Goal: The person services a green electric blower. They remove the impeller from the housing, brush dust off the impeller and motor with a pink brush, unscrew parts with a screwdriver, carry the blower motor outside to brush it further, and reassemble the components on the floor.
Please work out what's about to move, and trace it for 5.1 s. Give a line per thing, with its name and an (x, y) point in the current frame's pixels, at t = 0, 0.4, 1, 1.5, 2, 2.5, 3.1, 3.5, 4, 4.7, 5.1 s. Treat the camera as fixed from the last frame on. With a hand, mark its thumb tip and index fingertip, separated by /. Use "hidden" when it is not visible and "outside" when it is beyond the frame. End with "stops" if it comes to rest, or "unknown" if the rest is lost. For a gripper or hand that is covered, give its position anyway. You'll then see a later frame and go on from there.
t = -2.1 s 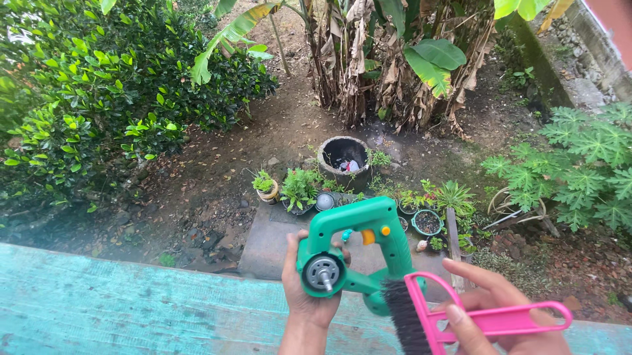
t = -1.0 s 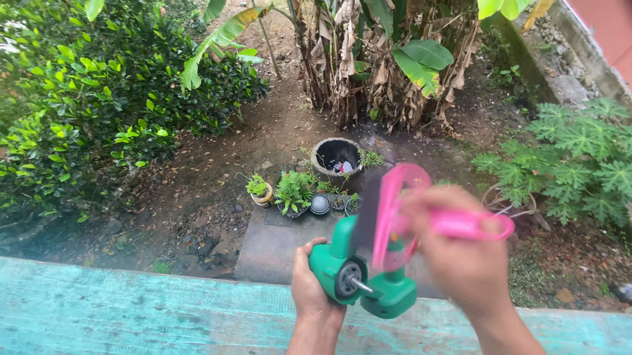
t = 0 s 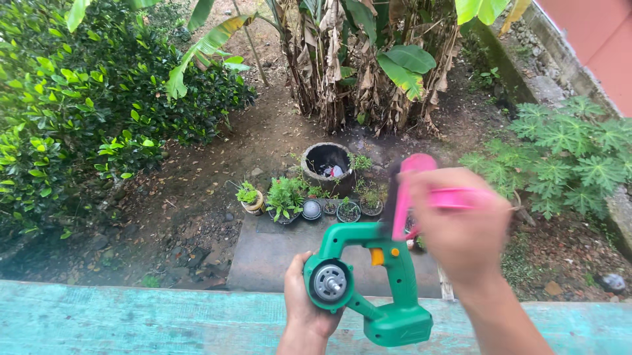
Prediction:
green blower motor body with handle: (367, 281) (374, 282) (359, 252) (372, 247) (391, 249) (415, 254) (422, 287) outside outside hidden hidden
pink hand brush with black bristles: (423, 199) (427, 223) (374, 268) (375, 273) (470, 203) (483, 211) (523, 287) outside hidden hidden hidden
left hand: (307, 252)/(329, 253) (317, 254)/(335, 250) (304, 246)/(331, 236) (308, 239)/(343, 228) (326, 248)/(350, 242) (324, 237)/(368, 246) (343, 255)/(374, 253) (354, 303)/(391, 332) outside unknown
right hand: (404, 192)/(403, 198) (399, 222)/(399, 223) (397, 273)/(396, 257) (380, 278)/(382, 267) (478, 217)/(453, 203) (530, 231)/(477, 227) (515, 329)/(497, 302) outside unknown

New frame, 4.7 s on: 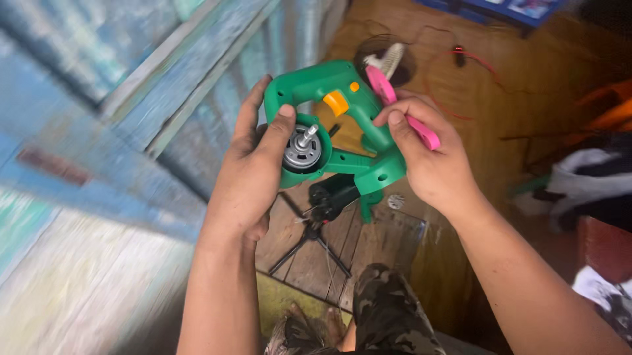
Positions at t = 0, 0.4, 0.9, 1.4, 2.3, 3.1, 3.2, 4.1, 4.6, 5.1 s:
green blower motor body with handle: (334, 126) (385, 66) (380, 32) (422, 19) (395, 134) (344, 171) (342, 169) (350, 167) stops
pink hand brush with black bristles: (393, 102) (432, 54) (401, 7) outside (384, 114) (366, 147) stops
red-handled screwdriver: hidden hidden (393, 162) (393, 162) (393, 162) (393, 162) (393, 162) (379, 136) (375, 144) (377, 146)
left hand: (292, 111)/(271, 82) (361, 43)/(336, 15) (361, 33)/(331, 28) (405, 14)/(377, 11) (392, 150)/(377, 158) (349, 186)/(339, 190) (349, 185)/(339, 190) (353, 179)/(345, 187) (355, 176)/(350, 186) (356, 177)/(351, 186)
right hand: (391, 118)/(381, 125) (433, 62)/(418, 56) (410, 12)/(397, 10) (450, 1)/outside (395, 116)/(383, 118) (348, 142)/(343, 140) (359, 149)/(354, 145) (363, 115)/(372, 125) (361, 129)/(368, 135) (360, 135)/(366, 143)

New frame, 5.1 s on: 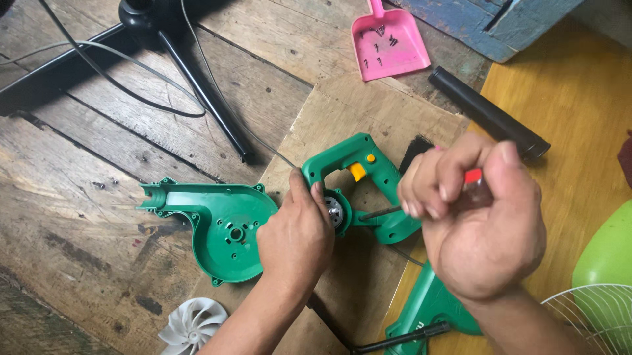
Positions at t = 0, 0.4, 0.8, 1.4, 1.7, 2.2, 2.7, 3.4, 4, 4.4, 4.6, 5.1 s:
green blower motor body with handle: (359, 187) (363, 189) (363, 191) (362, 187) (360, 187) (351, 183) (360, 184) (356, 181) (362, 183) (358, 180) (354, 178) (350, 178)
red-handled screwdriver: (430, 196) (424, 198) (433, 228) (408, 220) (403, 209) (408, 219) (396, 208) (403, 218) (414, 233) (418, 201) (413, 204) (397, 215)
left hand: (318, 185)/(295, 172) (318, 179)/(302, 181) (317, 190)/(294, 175) (363, 226)/(358, 217) (359, 228)/(355, 216) (355, 224)/(350, 213) (358, 222)/(351, 210) (359, 222)/(352, 210) (371, 221)/(360, 211) (369, 215)/(356, 203) (363, 222)/(354, 205) (358, 222)/(351, 206)
right hand: (518, 147)/(453, 201) (513, 155)/(470, 193) (529, 180)/(464, 197) (522, 168)/(474, 216) (497, 174)/(463, 227) (454, 175)/(447, 236) (491, 169)/(476, 231) (469, 171)/(474, 236) (492, 200)/(467, 247) (454, 205)/(456, 164) (439, 203)/(442, 156) (431, 225)/(410, 189)

